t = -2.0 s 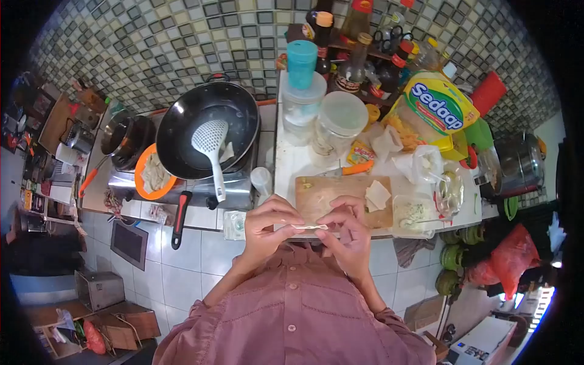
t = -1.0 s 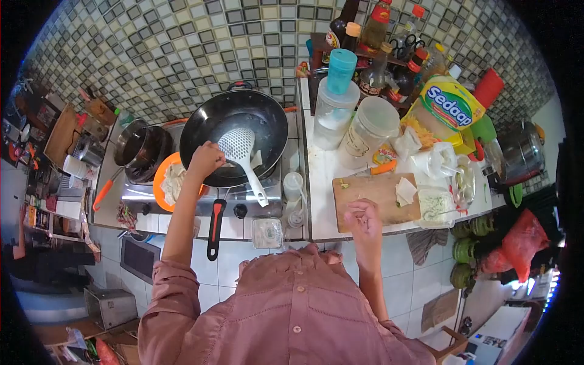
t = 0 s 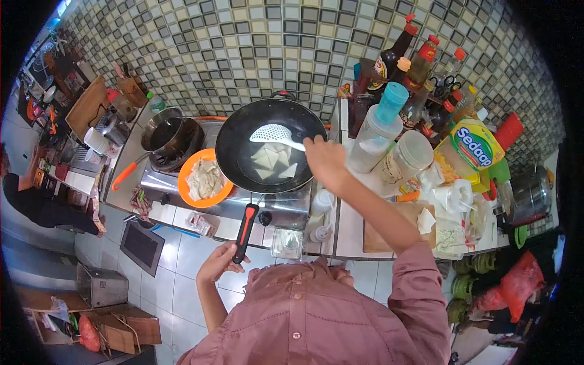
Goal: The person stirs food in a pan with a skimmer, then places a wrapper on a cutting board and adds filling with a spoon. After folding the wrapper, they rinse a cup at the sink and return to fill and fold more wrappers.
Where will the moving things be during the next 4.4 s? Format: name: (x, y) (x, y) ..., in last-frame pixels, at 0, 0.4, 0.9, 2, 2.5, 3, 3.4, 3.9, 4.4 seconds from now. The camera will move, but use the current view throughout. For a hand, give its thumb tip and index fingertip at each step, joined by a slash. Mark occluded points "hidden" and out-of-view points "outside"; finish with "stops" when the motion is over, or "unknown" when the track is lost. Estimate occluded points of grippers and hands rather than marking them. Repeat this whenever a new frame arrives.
white plastic skimmer: (286, 140) (319, 134) (312, 143) (304, 153) (312, 136) (283, 116) (265, 117) (264, 115) (283, 134)
left hand: (233, 243)/(242, 245) (244, 247)/(251, 250) stops
right hand: (313, 150)/(313, 146) (359, 131)/(358, 130) (349, 139)/(350, 143) (341, 144)/(346, 147) (344, 136)/(344, 134) (312, 104)/(313, 106) (276, 96)/(277, 96) (294, 92)/(292, 91) (334, 119)/(332, 116)

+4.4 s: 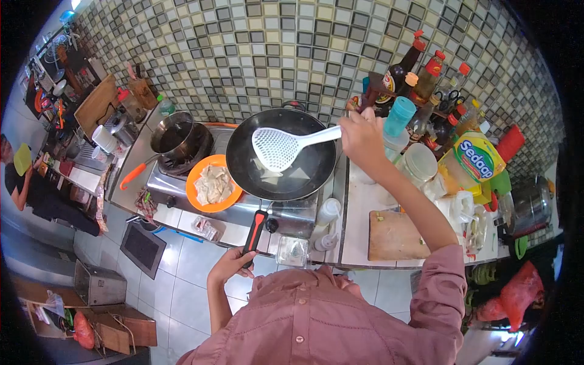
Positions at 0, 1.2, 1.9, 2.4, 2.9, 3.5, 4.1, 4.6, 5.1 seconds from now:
white plastic skimmer: (294, 143) (322, 134) (290, 123) (301, 134) (296, 133) (287, 134) (295, 134) (292, 131) (303, 138)
right hand: (347, 131)/(345, 128) (353, 138)/(353, 137) (329, 124)/(327, 121) (341, 131)/(339, 126) (333, 130)/(331, 128) (324, 130)/(321, 125) (332, 132)/(329, 126) (344, 135)/(338, 126) (361, 150)/(356, 143)

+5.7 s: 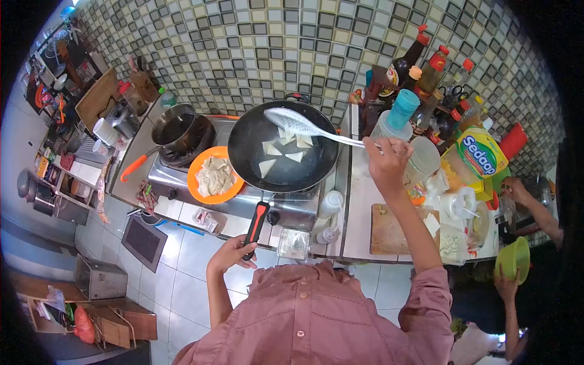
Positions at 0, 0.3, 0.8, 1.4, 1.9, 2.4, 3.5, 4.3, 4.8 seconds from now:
white plastic skimmer: (311, 130) (319, 144) (304, 131) (336, 153) (322, 159) (318, 163) (312, 161) stops
left hand: (256, 244)/(255, 246) (256, 243)/(255, 244) (242, 236)/(247, 238) (234, 240)/(233, 243) (220, 230)/(225, 235) (225, 231)/(229, 239) (271, 243)/(267, 257) (282, 239)/(281, 255) (342, 238)/(338, 253)
right hand: (374, 147)/(368, 141) (378, 156)/(377, 151) (352, 192)/(351, 187) (371, 184)/(372, 183) (355, 177)/(356, 178) (360, 183)/(365, 181) (383, 234)/(391, 228) (379, 250)/(384, 242) (436, 230)/(442, 226)

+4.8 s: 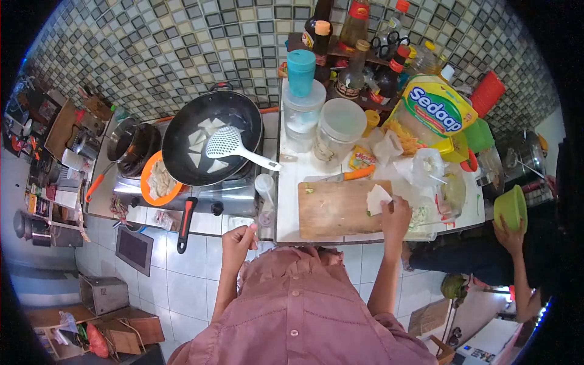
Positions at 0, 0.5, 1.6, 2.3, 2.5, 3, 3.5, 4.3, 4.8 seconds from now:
square dumpling wrapper: (380, 198) (359, 224) (340, 213) (342, 208) (340, 207) (347, 208) (393, 211) (399, 214) (396, 215)
long metal spoon: (433, 224) (433, 224) (448, 211) (438, 210) (441, 209) (446, 210) (435, 207) (437, 219) (439, 216)
left hand: (254, 226)/(256, 241) (353, 227)/(353, 218) (342, 210)/(343, 206) (343, 204)/(344, 200) (344, 204)/(343, 199) (351, 212)/(349, 203) (394, 217)/(396, 208) (399, 221)/(402, 210) (398, 224)/(401, 211)
right hand: (385, 205)/(393, 199) (376, 223)/(375, 223) (466, 217)/(466, 216) (461, 213)/(462, 210) (466, 213)/(465, 212) (472, 216)/(469, 214) (469, 206)/(465, 204) (473, 232)/(466, 226) (477, 223)/(468, 221)

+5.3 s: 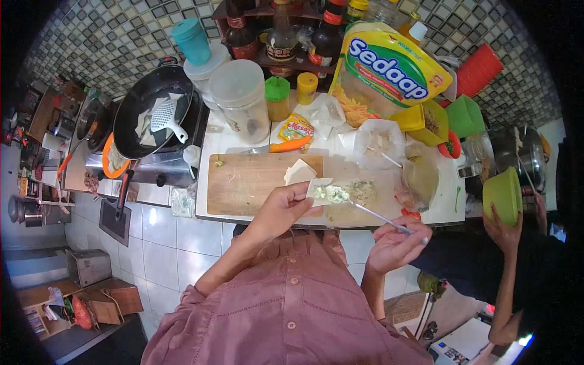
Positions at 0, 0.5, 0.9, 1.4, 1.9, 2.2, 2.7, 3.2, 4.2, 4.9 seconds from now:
square dumpling wrapper: (319, 192) (352, 191) (353, 195) (353, 200) (362, 205) (364, 200) (353, 194) (330, 194) (323, 193) (313, 185)
long metal spoon: (370, 211) (381, 216) (379, 216) (376, 218) (378, 222) (380, 223) (397, 223) (389, 214) (392, 219) (384, 203)
left hand: (313, 201)/(322, 186) (342, 199)/(352, 188) (348, 200)/(355, 178) (345, 206)/(349, 189) (356, 210)/(362, 199) (358, 209)/(366, 200) (347, 202)/(354, 196) (314, 180)/(330, 189) (307, 181)/(323, 189) (306, 193)/(316, 182)
right hand: (426, 235)/(412, 227) (423, 228)/(413, 226) (425, 234)/(412, 229) (415, 240)/(402, 237) (415, 242)/(407, 244) (415, 240)/(408, 241) (428, 237)/(416, 232) (415, 233)/(408, 226) (415, 233)/(405, 228) (428, 222)/(417, 218)

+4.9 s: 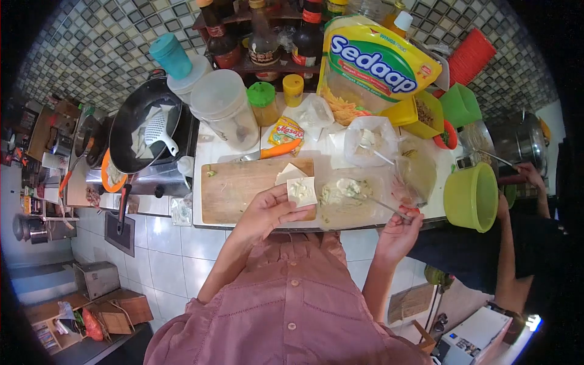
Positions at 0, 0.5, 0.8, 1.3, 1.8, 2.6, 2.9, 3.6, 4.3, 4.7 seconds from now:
square dumpling wrapper: (301, 191) (300, 190) (298, 193) (290, 195) (279, 189) (176, 199) (138, 208) (85, 221) (74, 218) (77, 207)
long metal spoon: (378, 203) (334, 216) (321, 224) (318, 227) (365, 210) (378, 212) stops
left hand: (294, 199)/(304, 186) (293, 206)/(302, 189) (287, 206)/(298, 191) (278, 207)/(290, 193) (270, 206)/(281, 184) (170, 211)/(181, 193) (133, 219)/(142, 203) (92, 228)/(82, 208) (80, 219)/(76, 213) (79, 213)/(80, 206)
right hand: (425, 220)/(413, 216) (389, 274)/(369, 251) (335, 301)/(344, 277) (338, 299)/(347, 279) (399, 272)/(400, 255) (244, 186)/(245, 172) (140, 194)/(142, 191) (78, 211)/(78, 208) (72, 226)/(69, 206) (76, 211)/(76, 201)

